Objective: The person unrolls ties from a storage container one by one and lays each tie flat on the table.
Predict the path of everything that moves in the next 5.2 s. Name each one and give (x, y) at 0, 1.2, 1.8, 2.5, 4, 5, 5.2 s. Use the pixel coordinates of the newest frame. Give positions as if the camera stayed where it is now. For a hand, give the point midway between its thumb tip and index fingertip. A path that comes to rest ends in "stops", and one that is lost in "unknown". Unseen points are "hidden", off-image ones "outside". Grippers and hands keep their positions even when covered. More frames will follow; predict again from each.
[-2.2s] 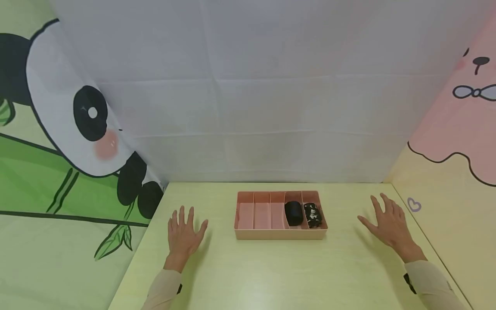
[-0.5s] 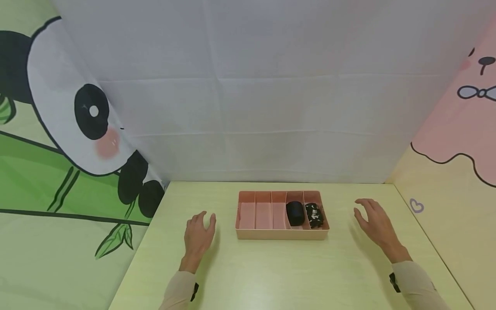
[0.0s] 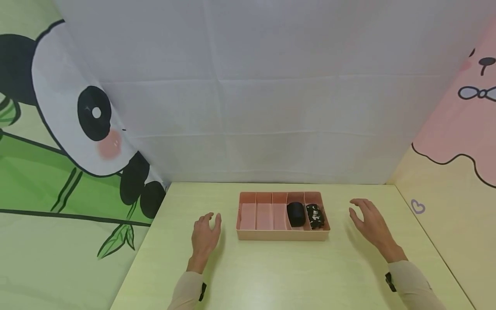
left hand: (210, 214) (220, 212) (225, 212) (227, 213) (232, 214) stops
right hand: (343, 207) (327, 205) (318, 204) (310, 205) (304, 211) stops

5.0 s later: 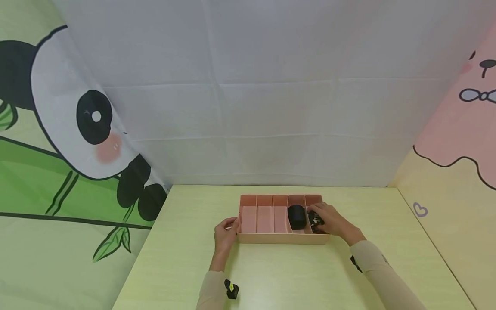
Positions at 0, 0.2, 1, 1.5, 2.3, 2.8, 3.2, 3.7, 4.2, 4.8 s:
black floral tie: (315, 220) (316, 221) (316, 223) (315, 222) (316, 207) (316, 205) (317, 207) (317, 214) stops
right hand: (304, 218) (304, 218) (305, 222) (306, 221) (306, 208) (309, 205) (310, 208) (310, 214) stops

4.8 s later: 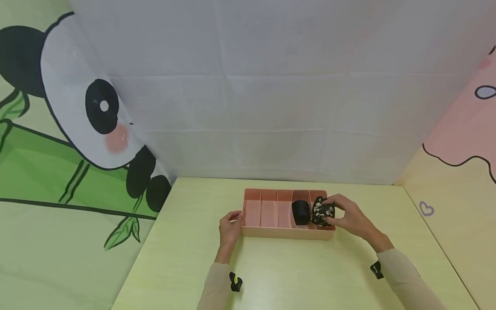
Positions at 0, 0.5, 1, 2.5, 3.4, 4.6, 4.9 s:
black floral tie: (323, 211) (320, 215) (312, 226) (290, 232) (277, 237) (262, 243) (259, 244)
left hand: (236, 213) (236, 213) (233, 217) (233, 217) (233, 216) (231, 219) (229, 221)
right hand: (317, 212) (313, 215) (305, 226) (284, 233) (272, 238) (256, 244) (254, 245)

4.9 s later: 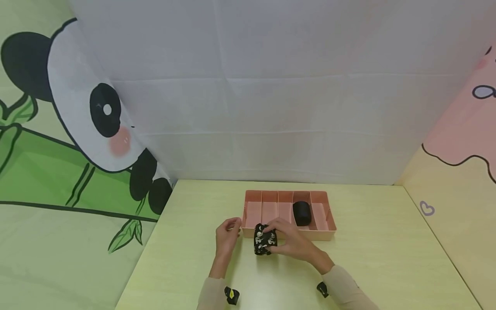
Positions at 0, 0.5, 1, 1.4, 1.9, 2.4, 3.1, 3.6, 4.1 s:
black floral tie: (265, 239) (261, 241) (257, 242) (253, 242) (248, 244) (243, 245) (237, 246) (232, 247) (226, 247)
left hand: (234, 219) (233, 223) (233, 226) (230, 230) (229, 234) (226, 239) (224, 242) (221, 242) (217, 244)
right hand: (260, 240) (256, 242) (251, 242) (247, 243) (241, 243) (234, 244) (226, 245) (220, 246) (214, 245)

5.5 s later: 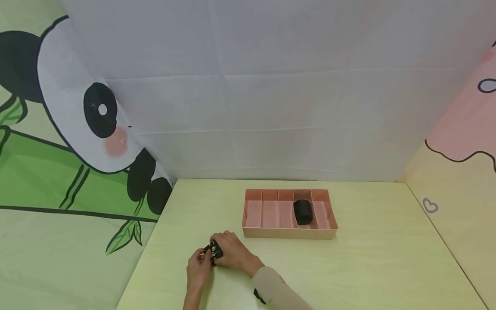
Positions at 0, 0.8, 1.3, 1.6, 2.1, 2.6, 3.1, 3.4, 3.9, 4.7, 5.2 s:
black floral tie: (215, 251) (212, 253) (215, 253) (217, 253) (220, 255) (223, 255) (224, 254) (225, 254) (229, 253) (232, 252) (235, 252)
left hand: (203, 249) (199, 254) (202, 255) (203, 254) (203, 254) (203, 254) (203, 254) (204, 254) (212, 247) (215, 250) (215, 250)
right hand: (206, 250) (205, 252) (207, 252) (209, 252) (214, 253) (218, 252) (222, 251) (224, 250) (225, 249) (229, 249) (234, 249)

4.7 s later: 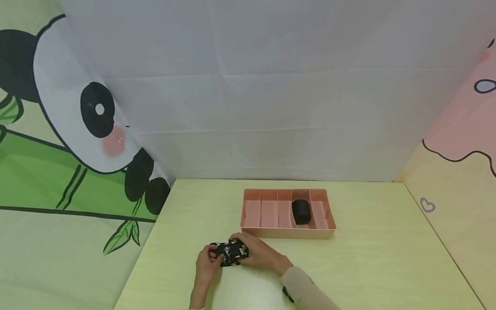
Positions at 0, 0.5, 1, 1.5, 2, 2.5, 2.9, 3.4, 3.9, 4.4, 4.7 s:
black floral tie: (230, 252) (233, 252) (235, 253) (236, 253) (237, 253) (239, 252) (241, 253) (244, 253) stops
right hand: (227, 249) (233, 249) (237, 250) (239, 250) (243, 249) (246, 249) (248, 249) (254, 249) (257, 249) (259, 248) (261, 247)

